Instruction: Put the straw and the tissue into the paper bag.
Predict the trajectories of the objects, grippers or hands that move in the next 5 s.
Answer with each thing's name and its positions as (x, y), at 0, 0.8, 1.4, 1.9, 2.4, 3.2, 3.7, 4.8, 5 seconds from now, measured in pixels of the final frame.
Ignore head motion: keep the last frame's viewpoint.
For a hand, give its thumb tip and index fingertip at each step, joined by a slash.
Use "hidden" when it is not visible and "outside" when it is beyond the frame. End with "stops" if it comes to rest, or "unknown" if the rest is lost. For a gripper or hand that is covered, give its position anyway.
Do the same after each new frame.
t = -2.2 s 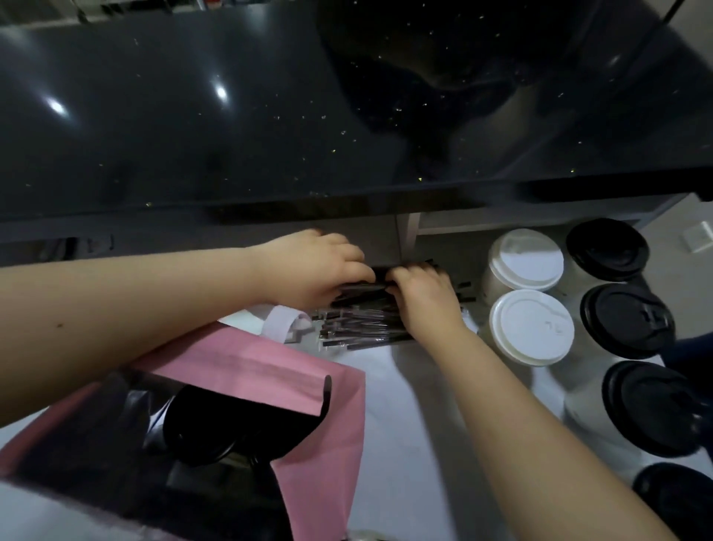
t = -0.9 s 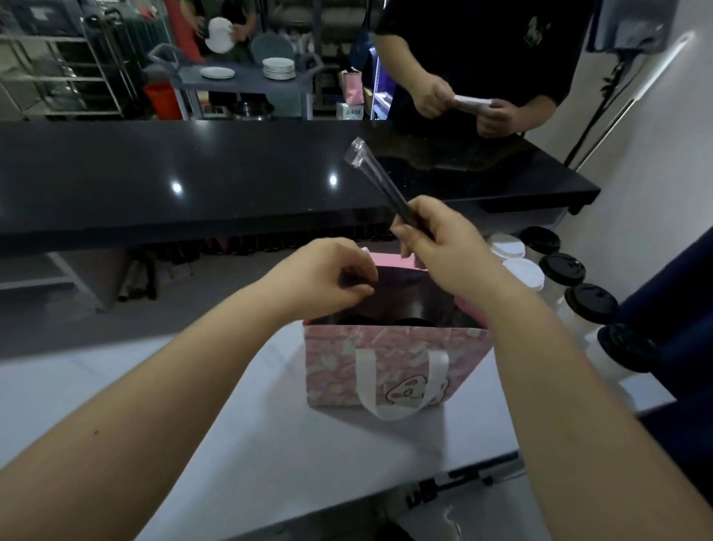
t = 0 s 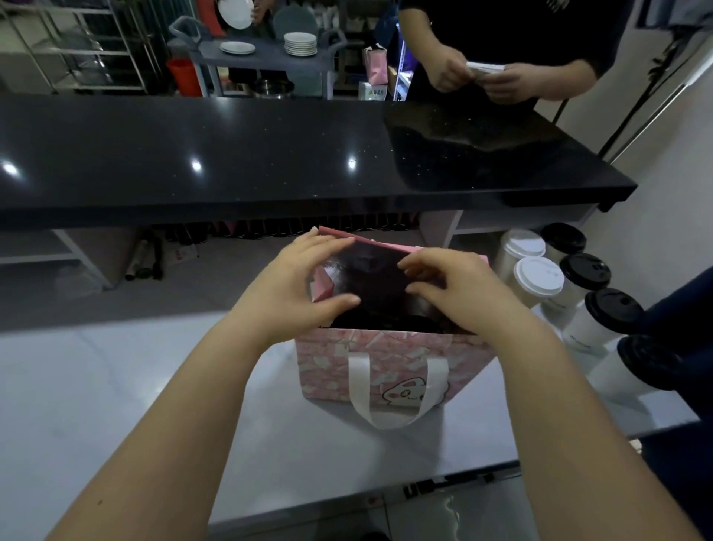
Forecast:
pink cat-print paper bag: (388, 340) (364, 338) (266, 356) (259, 360) (162, 368) stops
white tissue: hidden hidden hidden hidden hidden (336, 290) (335, 294) (386, 279) (370, 280)
left hand: (356, 298)/(351, 235) (301, 338)/(292, 331) (175, 389)/(125, 359) (333, 307)/(325, 278) (425, 304)/(421, 283) (342, 337)/(343, 311) (331, 319)/(328, 296) (357, 293)/(353, 256) (328, 295)/(321, 258)
right hand: (410, 287)/(399, 265) (437, 356)/(430, 308) (340, 349)/(335, 326) (384, 318)/(384, 299) (447, 300)/(441, 279) (351, 288)/(347, 274) (348, 294)/(348, 290) (405, 283)/(390, 264) (400, 284)/(386, 267)

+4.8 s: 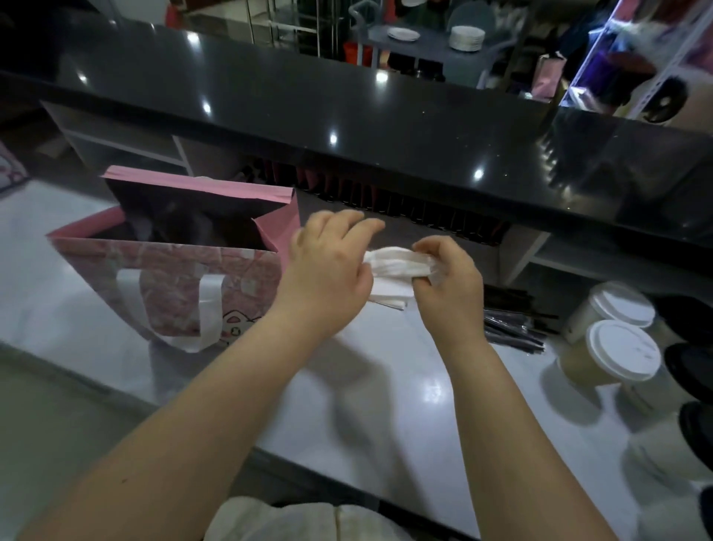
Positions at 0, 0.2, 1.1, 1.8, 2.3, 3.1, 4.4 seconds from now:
pink cat-print paper bag: (189, 268) (189, 268) (217, 281) (202, 278) (230, 278) (228, 291) (235, 297)
white tissue: (399, 263) (377, 256) (194, 210) (187, 223) (187, 223) hidden hidden
left hand: (358, 263)/(369, 224) (322, 250)/(332, 211) (137, 229)/(147, 167) (70, 208)/(96, 158) (84, 247)/(99, 230) (95, 243)/(98, 238) (115, 242)/(96, 226)
right hand: (423, 278)/(411, 250) (409, 273)/(397, 246) (214, 204)/(194, 196) (232, 208)/(251, 184) (249, 250)/(250, 242) (264, 252)/(264, 250) (283, 250)/(265, 226)

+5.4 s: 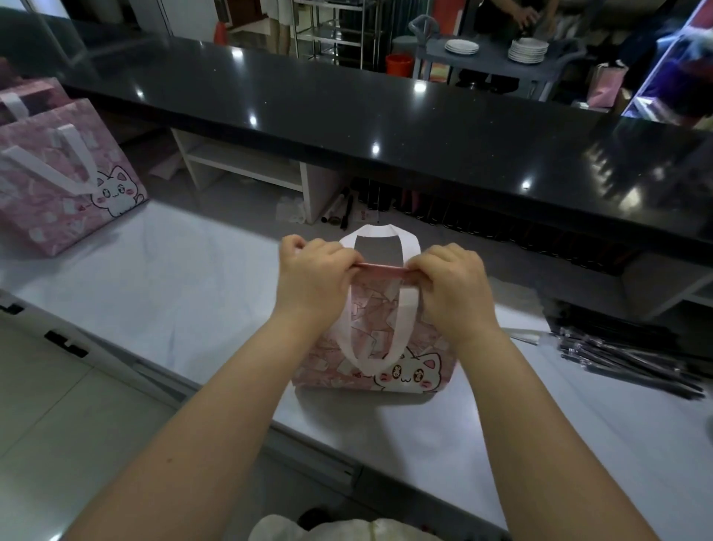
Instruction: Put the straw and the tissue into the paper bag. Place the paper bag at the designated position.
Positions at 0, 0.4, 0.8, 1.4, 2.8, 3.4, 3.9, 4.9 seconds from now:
pink cat-print paper bag: (377, 329) (375, 322) (358, 303) (268, 278) (273, 280) (276, 277) (317, 275) (239, 287)
left hand: (354, 262)/(357, 266) (313, 253)/(317, 255) (273, 249)/(285, 241) (308, 317)/(287, 293) (263, 339)/(243, 334) (263, 350)/(248, 355) (356, 382)/(367, 353) (163, 348)/(158, 346)
right hand: (415, 273)/(412, 274) (456, 262)/(439, 261) (456, 255)/(434, 249) (320, 282)/(315, 264) (297, 343)/(320, 328) (318, 334)/(335, 331) (393, 301)/(401, 286) (319, 286)/(314, 270)

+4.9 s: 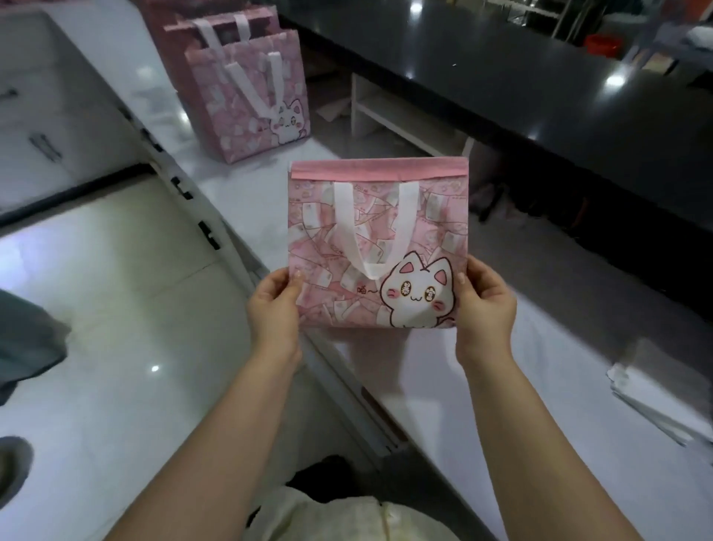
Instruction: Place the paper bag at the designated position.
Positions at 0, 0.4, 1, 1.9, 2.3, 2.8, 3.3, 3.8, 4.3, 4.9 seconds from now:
pink cat-print paper bag: (379, 245) (190, 282) outside outside outside outside outside outside outside outside
left hand: (299, 273)/(297, 270) (126, 355)/(123, 350) outside outside outside outside outside outside outside outside
right hand: (454, 273)/(455, 255) (285, 275)/(285, 261) outside outside outside outside outside outside outside outside

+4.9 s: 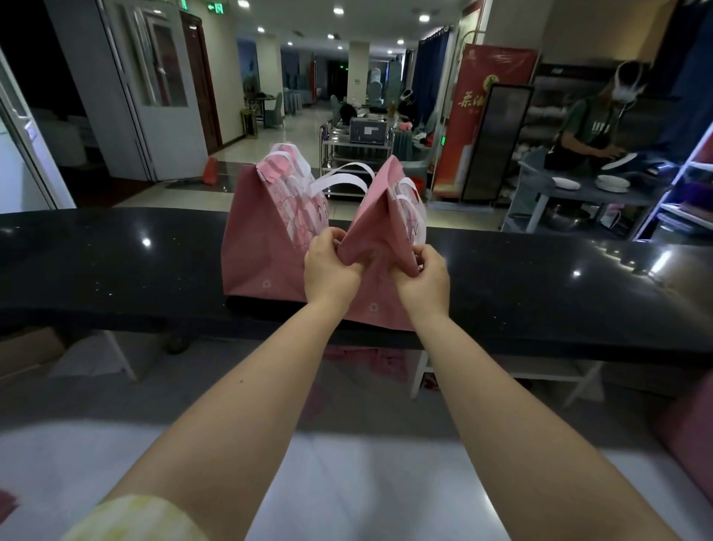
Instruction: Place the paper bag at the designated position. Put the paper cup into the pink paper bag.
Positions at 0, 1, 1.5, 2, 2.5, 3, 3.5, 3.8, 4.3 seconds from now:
pink cat-print paper bag: (381, 245) (383, 246) (374, 245) (354, 237) (356, 230) stops
left hand: (373, 255)/(351, 243) (349, 264)/(348, 260) (333, 301)/(336, 298) (313, 298)/(314, 288) (392, 302)/(394, 287) (558, 324)/(561, 301) outside outside outside
right hand: (393, 263)/(399, 260) (406, 257)/(409, 261) (401, 286)/(400, 281) (390, 303)/(381, 291) (441, 304)/(438, 291) (614, 355)/(609, 333) outside outside outside

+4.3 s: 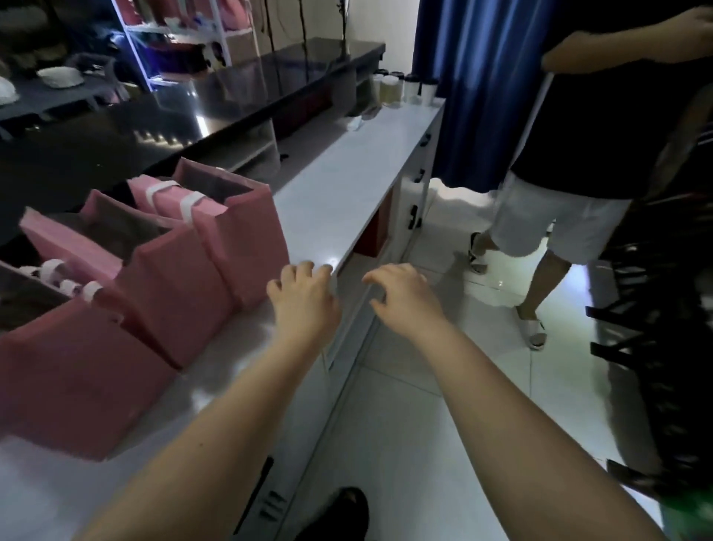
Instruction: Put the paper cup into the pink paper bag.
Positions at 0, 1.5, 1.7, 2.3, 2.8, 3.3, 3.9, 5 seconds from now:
pink cat-print paper bag: (228, 234) (240, 215) (232, 221) (268, 192) (269, 214) (274, 198) (363, 150) (395, 97)
left hand: (330, 294)/(326, 269) (237, 180)/(227, 178) (278, 185)/(253, 193) (264, 223)/(251, 201) (271, 232)/(259, 221) (250, 226)/(248, 217) (324, 164)/(327, 160) (372, 106)/(375, 97)
right hand: (372, 296)/(364, 276) (233, 165)/(196, 154) (222, 173)/(196, 173) (298, 173)/(276, 135) (306, 189)/(304, 184) (310, 181)/(311, 177) (402, 134)/(404, 126) (423, 89)/(425, 84)

